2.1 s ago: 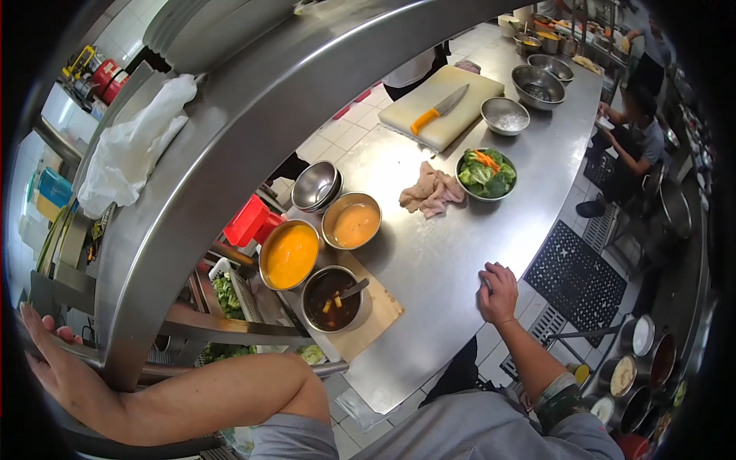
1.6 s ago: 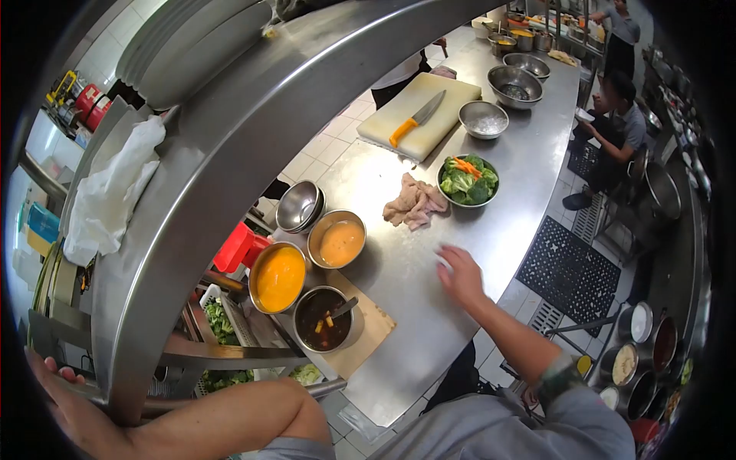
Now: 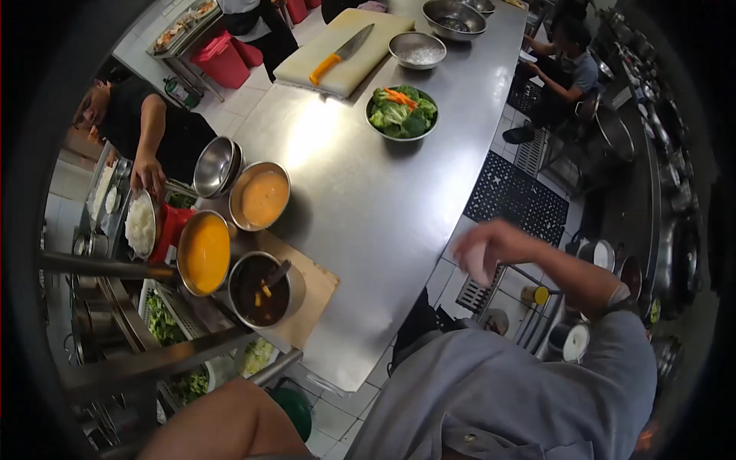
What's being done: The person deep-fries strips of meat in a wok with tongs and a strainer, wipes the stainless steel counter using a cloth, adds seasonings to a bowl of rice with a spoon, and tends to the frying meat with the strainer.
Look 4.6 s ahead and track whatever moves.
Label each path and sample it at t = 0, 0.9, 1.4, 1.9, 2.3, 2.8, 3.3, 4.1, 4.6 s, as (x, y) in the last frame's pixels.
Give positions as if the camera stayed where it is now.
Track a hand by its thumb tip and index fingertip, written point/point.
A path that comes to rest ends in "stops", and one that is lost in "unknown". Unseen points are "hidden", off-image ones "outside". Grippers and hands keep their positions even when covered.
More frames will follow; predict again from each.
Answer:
pink wiping cloth: (478, 260) (460, 160) (500, 87) (471, 88) stops
steel bowl of white rice: (141, 224) (141, 224) (141, 224) (240, 181) (326, 154) (358, 299) (347, 328) (364, 321) (373, 314)
long metal spoon: hidden hidden hidden hidden hidden hidden hidden (583, 434) (580, 366)
right hand: (480, 257)/(461, 252) (476, 179)/(480, 179) (508, 84)/(511, 67) (307, 120)/(309, 126) (360, 164)/(355, 166) (405, 299)/(407, 283) (336, 325)/(325, 295) (560, 393)/(567, 376) (578, 386)/(584, 383)

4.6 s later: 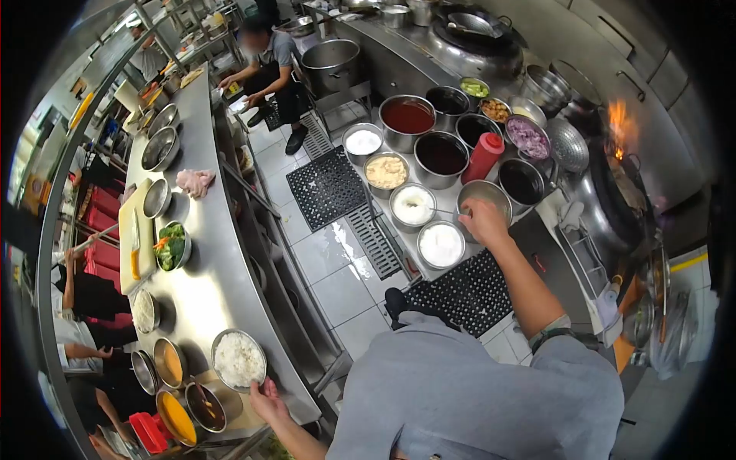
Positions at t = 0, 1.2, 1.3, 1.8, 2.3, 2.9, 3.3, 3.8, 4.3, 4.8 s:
steel bowl of white rice: (239, 359) (283, 297) (286, 294) (301, 255) (344, 186) (345, 198) (339, 194) (352, 184) (348, 197) (343, 198)
long metal spoon: (435, 209) (380, 114) (379, 116) (386, 122) (388, 116) (383, 122) (392, 115) (385, 118) (384, 124) (386, 131)
left hand: (250, 381)/(254, 378) (285, 343)/(281, 342) (286, 340)/(281, 339) (296, 301)/(292, 301) (331, 225)/(330, 230) (331, 244)/(330, 246) (326, 237)/(326, 239) (337, 227)/(335, 231) (333, 241)/(332, 243) (331, 238)/(331, 241)
right hand: (461, 219)/(465, 209) (393, 111)/(394, 111) (392, 113)/(393, 113) (407, 115)/(408, 117) (409, 113)/(409, 112) (400, 116)/(401, 118) (419, 108)/(418, 108) (399, 115)/(401, 117) (403, 118)/(404, 121) (422, 117)/(421, 119)

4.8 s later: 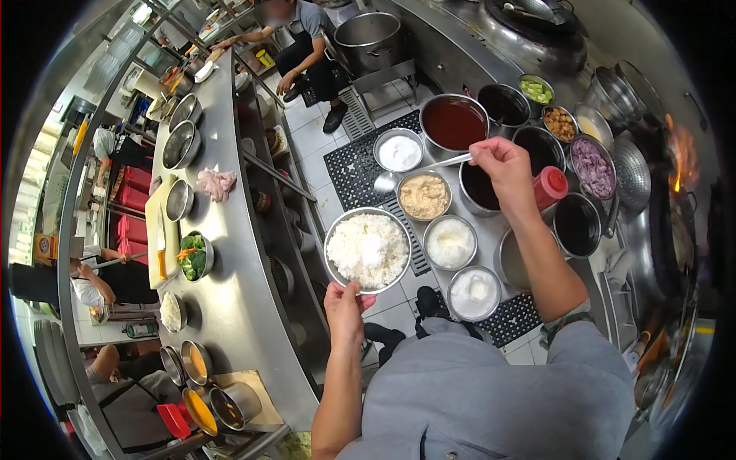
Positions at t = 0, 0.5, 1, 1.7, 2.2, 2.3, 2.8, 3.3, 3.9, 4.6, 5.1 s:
steel bowl of white rice: (367, 251) (376, 263) (374, 264) (380, 252) (380, 260) (380, 260) (388, 253) (383, 261) (383, 258) (384, 279) (383, 278)
long metal spoon: (424, 169) (442, 194) (442, 193) (458, 195) (459, 201) (460, 201) (464, 202) (459, 204) (463, 203) (475, 240) (483, 239)
left hand: (354, 282)/(353, 285) (360, 294)/(359, 298) (357, 294)/(356, 297) (363, 281)/(362, 285) (363, 289)/(361, 293) (363, 289)/(361, 292) (369, 283)/(368, 287) (365, 291)/(364, 295) (365, 286)/(364, 290) (363, 306)/(361, 309) (362, 306)/(361, 310)
right hand: (474, 150)/(472, 152) (463, 194)/(464, 193) (470, 188)/(471, 188) (487, 193)/(489, 192) (484, 198)/(485, 196) (487, 197)/(487, 197) (491, 205)/(492, 203) (483, 203)/(483, 202) (497, 200)/(495, 200) (499, 237)/(500, 238) (518, 236)/(516, 236)

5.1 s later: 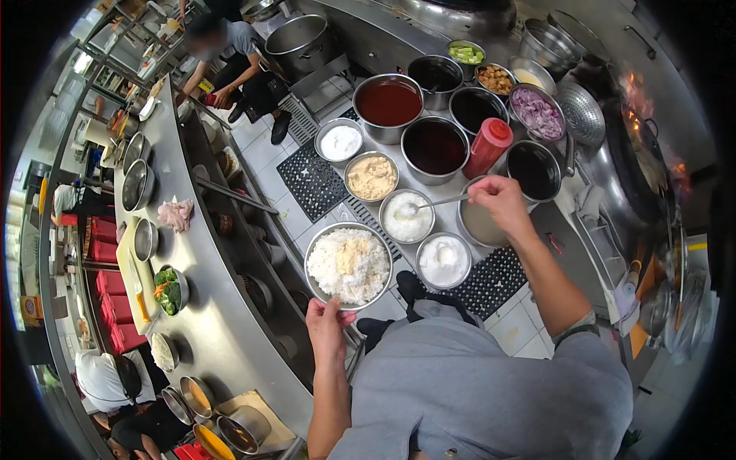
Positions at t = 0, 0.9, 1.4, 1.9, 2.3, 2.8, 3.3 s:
steel bowl of white rice: (347, 266) (357, 265) (366, 261) (357, 267) (355, 266) (361, 261) (328, 324)
long metal spoon: (437, 204) (433, 206) (432, 200) (427, 209) (435, 203) (419, 201) (430, 218)
left hand: (333, 297)/(333, 302) (341, 297)/(341, 302) (347, 293)/(346, 298) (342, 300)/(340, 303) (340, 297)/(339, 302) (347, 294)/(346, 300) (327, 360)/(328, 360)
right hand: (471, 192)/(470, 193) (459, 198)/(460, 198) (462, 199)/(462, 196) (452, 202)/(454, 202) (467, 192)/(467, 194) (465, 185)/(464, 183) (457, 208)/(455, 194)

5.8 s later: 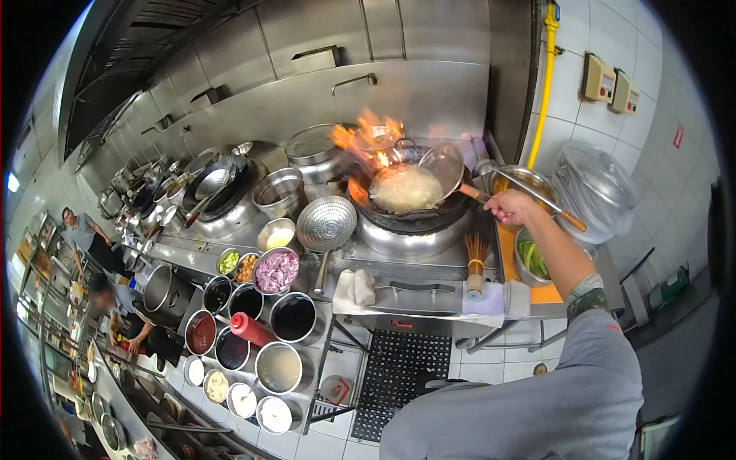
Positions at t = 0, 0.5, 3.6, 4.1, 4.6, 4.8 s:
wire mesh strainer with handle: (443, 170) (439, 164) (429, 192) stops

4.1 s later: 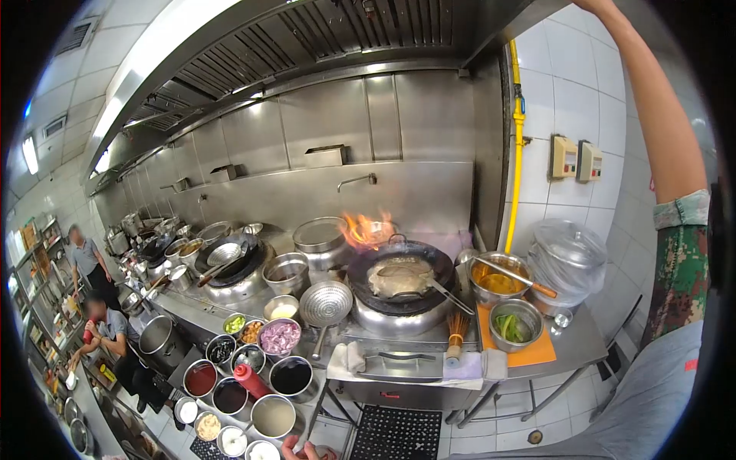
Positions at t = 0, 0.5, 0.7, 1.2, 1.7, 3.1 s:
wire mesh strainer with handle: (408, 277) (408, 277) (408, 277) (407, 243) (405, 245) (417, 255)
left hand: (307, 444)/(293, 439) (303, 447)/(290, 440) (299, 453)/(287, 446) outside outside outside
right hand: outside (517, 58)/(499, 27) (451, 282)/(443, 266) (462, 283)/(458, 280) (457, 284)/(453, 280) (469, 280)/(465, 281)

